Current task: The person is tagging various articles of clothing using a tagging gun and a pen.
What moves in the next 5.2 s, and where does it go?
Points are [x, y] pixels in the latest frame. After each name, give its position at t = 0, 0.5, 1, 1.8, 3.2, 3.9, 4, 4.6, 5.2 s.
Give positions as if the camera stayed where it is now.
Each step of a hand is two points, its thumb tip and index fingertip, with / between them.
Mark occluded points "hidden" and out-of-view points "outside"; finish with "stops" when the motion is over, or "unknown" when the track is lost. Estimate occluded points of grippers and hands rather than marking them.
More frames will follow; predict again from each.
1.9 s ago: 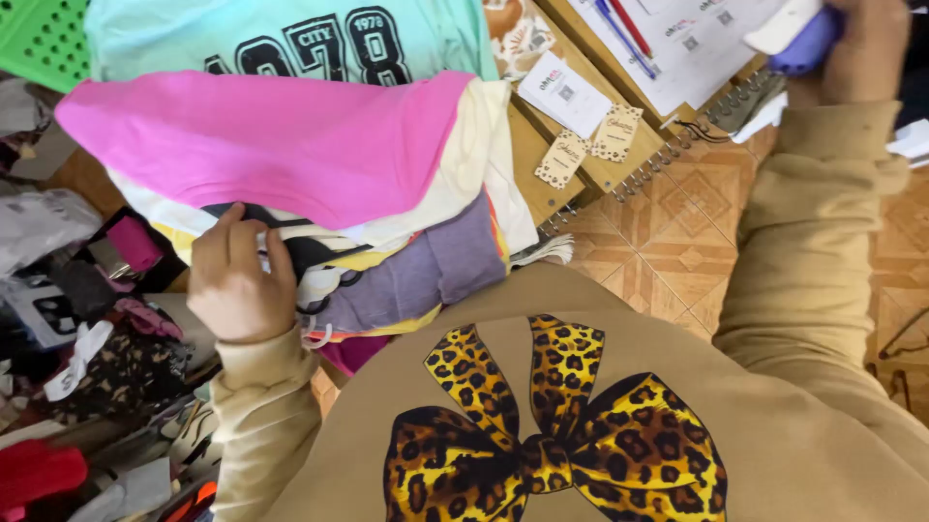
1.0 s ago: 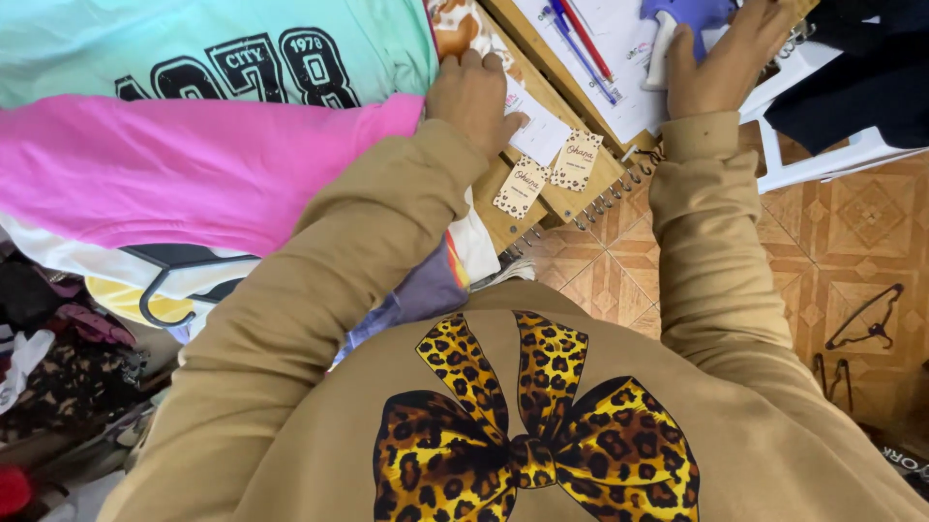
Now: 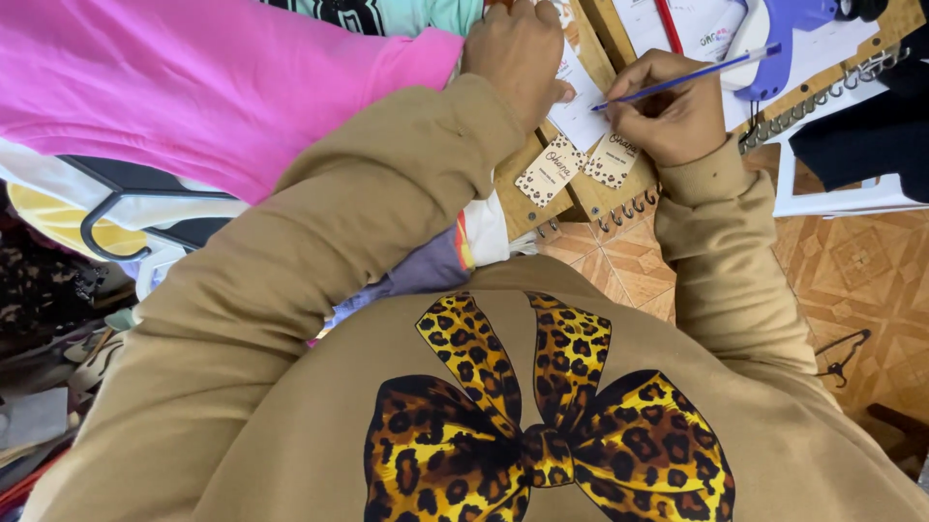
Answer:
blue ballpoint pen: [685, 78] [675, 93] [676, 92] [683, 88] hidden hidden hidden outside outside
red pen: [668, 25] [668, 25] [668, 25] [668, 25] [668, 25] [701, 1] [702, 30] [693, 98] [692, 99]
right hand: [614, 113]/[615, 100] [609, 116]/[610, 110] [606, 112]/[613, 109] [615, 111]/[619, 106] outside [702, 20]/[702, 23] [688, 53]/[690, 42] [628, 113]/[636, 111] [625, 116]/[633, 115]

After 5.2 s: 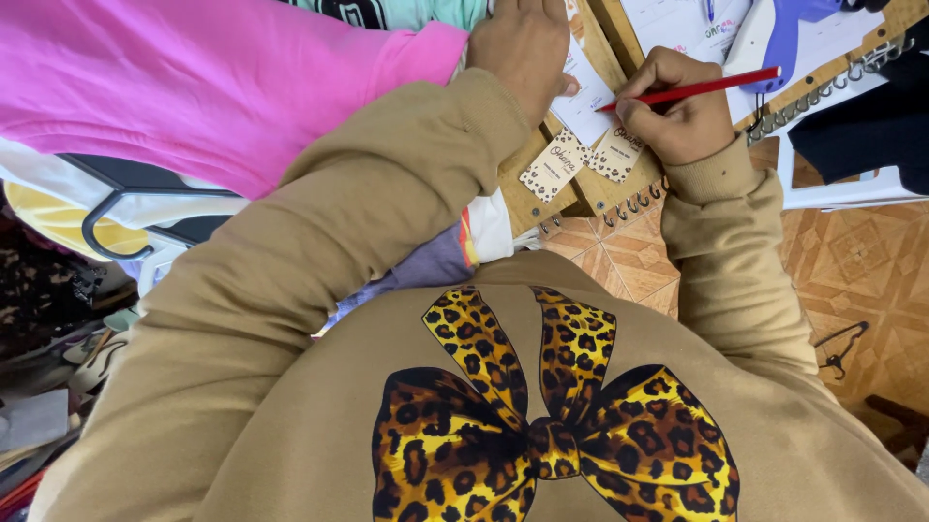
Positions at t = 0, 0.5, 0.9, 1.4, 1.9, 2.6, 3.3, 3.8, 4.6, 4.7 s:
purple and white tagging gun: [784, 23] [784, 23] [784, 23] [784, 23] [784, 23] [784, 23] [784, 23] [784, 23] outside outside
red pen: [691, 90] [692, 88] [693, 85] [698, 87] [699, 83] [650, 88] [669, 67] [678, 46] [677, 5] [677, 5]
white tag with QR code: [586, 103] [586, 103] [586, 103] [586, 103] [586, 103] [585, 94] [590, 65] [570, 55] [578, 21] [573, 34]
left hand: [571, 81]/[534, 10] [571, 80]/[536, 8] [571, 79]/[537, 14] [569, 79]/[534, 7] [570, 81]/[535, 10] [566, 74]/[536, 33] [556, 41]/[554, 27] [544, 22]/[531, 15] [544, 16]/[548, 0] [547, 15]/[551, 3]
right hand: [623, 110]/[631, 109] [624, 105]/[632, 106] [626, 104]/[634, 104] [629, 105]/[637, 103] [629, 97]/[640, 97] [587, 114]/[601, 61] [583, 106]/[615, 31] [644, 52]/outside [721, 22]/[772, 12] [728, 27]/[776, 5]

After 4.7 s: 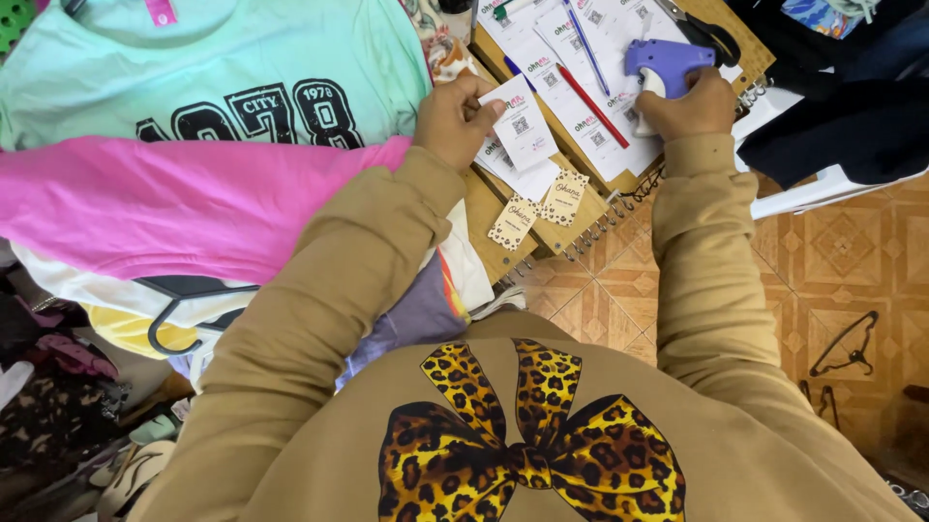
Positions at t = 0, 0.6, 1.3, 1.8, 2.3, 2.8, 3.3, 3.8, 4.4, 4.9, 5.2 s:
purple and white tagging gun: [663, 71] [705, 71] [784, 93] [464, 85] [416, 92] [401, 14] outside outside outside outside outside
mint green 1978 T-shirt on a hanger: [232, 80] [232, 80] [232, 80] [232, 80] [232, 80] [232, 80] [172, 45] [166, 52] [164, 56] [160, 49] [163, 47]
white tag with QR code: [518, 123] [508, 97] [475, 113] [368, 63] [344, 96] [359, 18] [330, 6] [327, 6] [313, 7] [307, 3] outside
left hand: [497, 111]/[499, 102] [490, 102]/[489, 69] [465, 103]/[465, 92] [362, 52]/[353, 30] [329, 69]/[322, 63] [313, 2]/outside outside outside outside outside outside
right hand: [651, 98]/[686, 77] [656, 103]/[685, 64] [749, 113]/[744, 91] [462, 121]/[478, 128] [419, 130]/[441, 142] [416, 46]/[404, 47] [393, 8]/[378, 20] [388, 7]/[380, 15] [368, 2]/[347, 18] outside/[347, 5] outside

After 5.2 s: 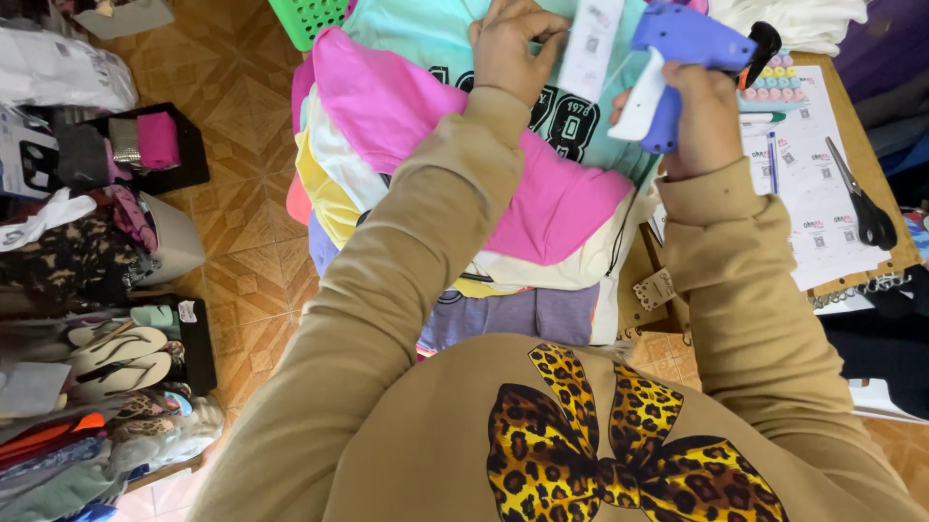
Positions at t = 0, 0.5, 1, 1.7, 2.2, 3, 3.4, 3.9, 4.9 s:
purple and white tagging gun: [676, 58] outside outside [836, 246] [874, 226] [898, 249] stops
blue ballpoint pen: [772, 167] [772, 167] [772, 167] [772, 167] [772, 167] [772, 167] [772, 167] [770, 195] [820, 288]
mint green 1978 T-shirt on a hanger: [425, 39] [470, 84] [523, 138] [473, 150] stops
right hand: [678, 73]/[653, 56] outside outside [819, 244]/[838, 242] [834, 234]/[855, 224] [797, 234]/[791, 226] [782, 221]/[779, 215] [765, 216]/[771, 213] [721, 280]/[723, 275]

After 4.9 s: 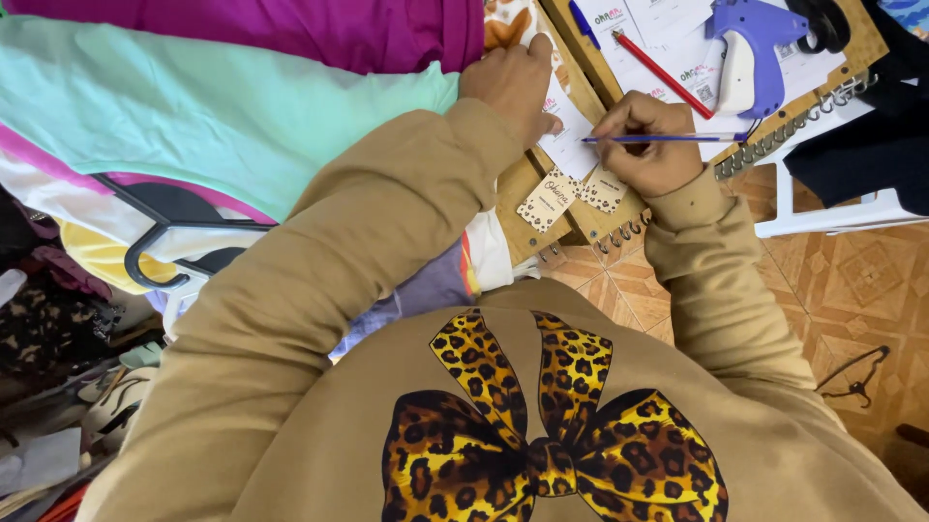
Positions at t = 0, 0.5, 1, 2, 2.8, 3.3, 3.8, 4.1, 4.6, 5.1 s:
blue ballpoint pen: [665, 139] [655, 121] [670, 128] [677, 132] [712, 148] [667, 113] [684, 130] [686, 131] [684, 130] [692, 127]
white tag with QR code: [569, 136] [569, 136] [569, 136] [569, 136] [566, 92] [568, 122] stops
left hand: [552, 125]/[531, 67] [552, 127]/[531, 68] [552, 125]/[532, 66] [552, 124]/[531, 65] [543, 68]/[530, 72] [532, 103]/[528, 19] [535, 105]/[536, 23] [535, 105]/[536, 21] [535, 103]/[534, 18] [536, 104]/[535, 26]
right hand: [601, 147]/[600, 140] [593, 150]/[591, 147] [596, 147]/[596, 144] [602, 142]/[602, 139] [643, 84]/[631, 72] [613, 76]/[616, 74] [612, 142]/[610, 136] [611, 142]/[608, 138] [610, 138]/[610, 134] [613, 135]/[612, 131]

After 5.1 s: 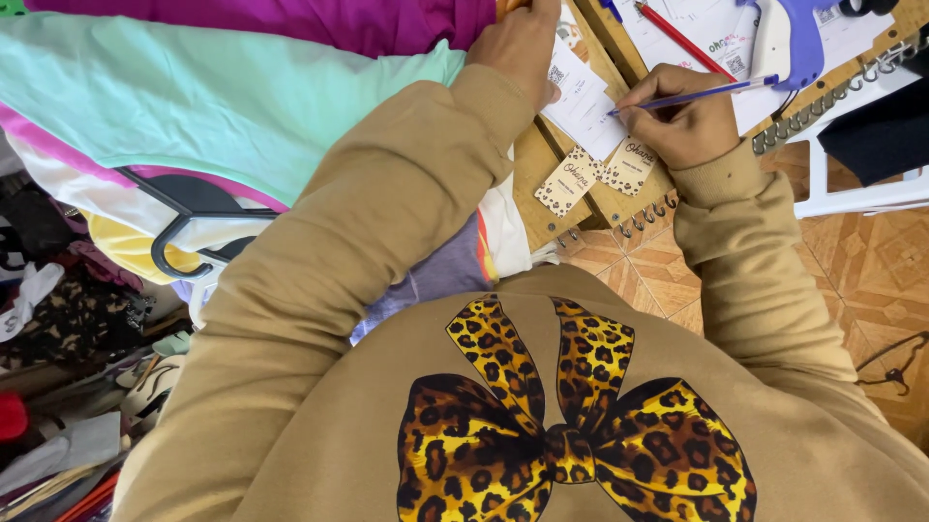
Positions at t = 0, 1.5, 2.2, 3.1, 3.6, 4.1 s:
blue ballpoint pen: [692, 96] [637, 148] [634, 143] [629, 137] [645, 136] [663, 133]
white tag with QR code: [582, 104] [577, 84] [572, 86] [571, 64] [575, 18] [570, 9]
white tag with QR code: [582, 122] [582, 122] [582, 122] [582, 122] [592, 90] [611, 79]
left hand: [546, 89]/[542, 8] [547, 69]/[554, 0] [546, 51]/[549, 22] [550, 26]/[533, 8] outside [583, 30]/[576, 11]
right hand: [625, 116]/[624, 112] [602, 134]/[617, 109] [596, 137]/[612, 109] [576, 144]/[614, 107] [591, 130]/[632, 101] [596, 119]/[650, 94]

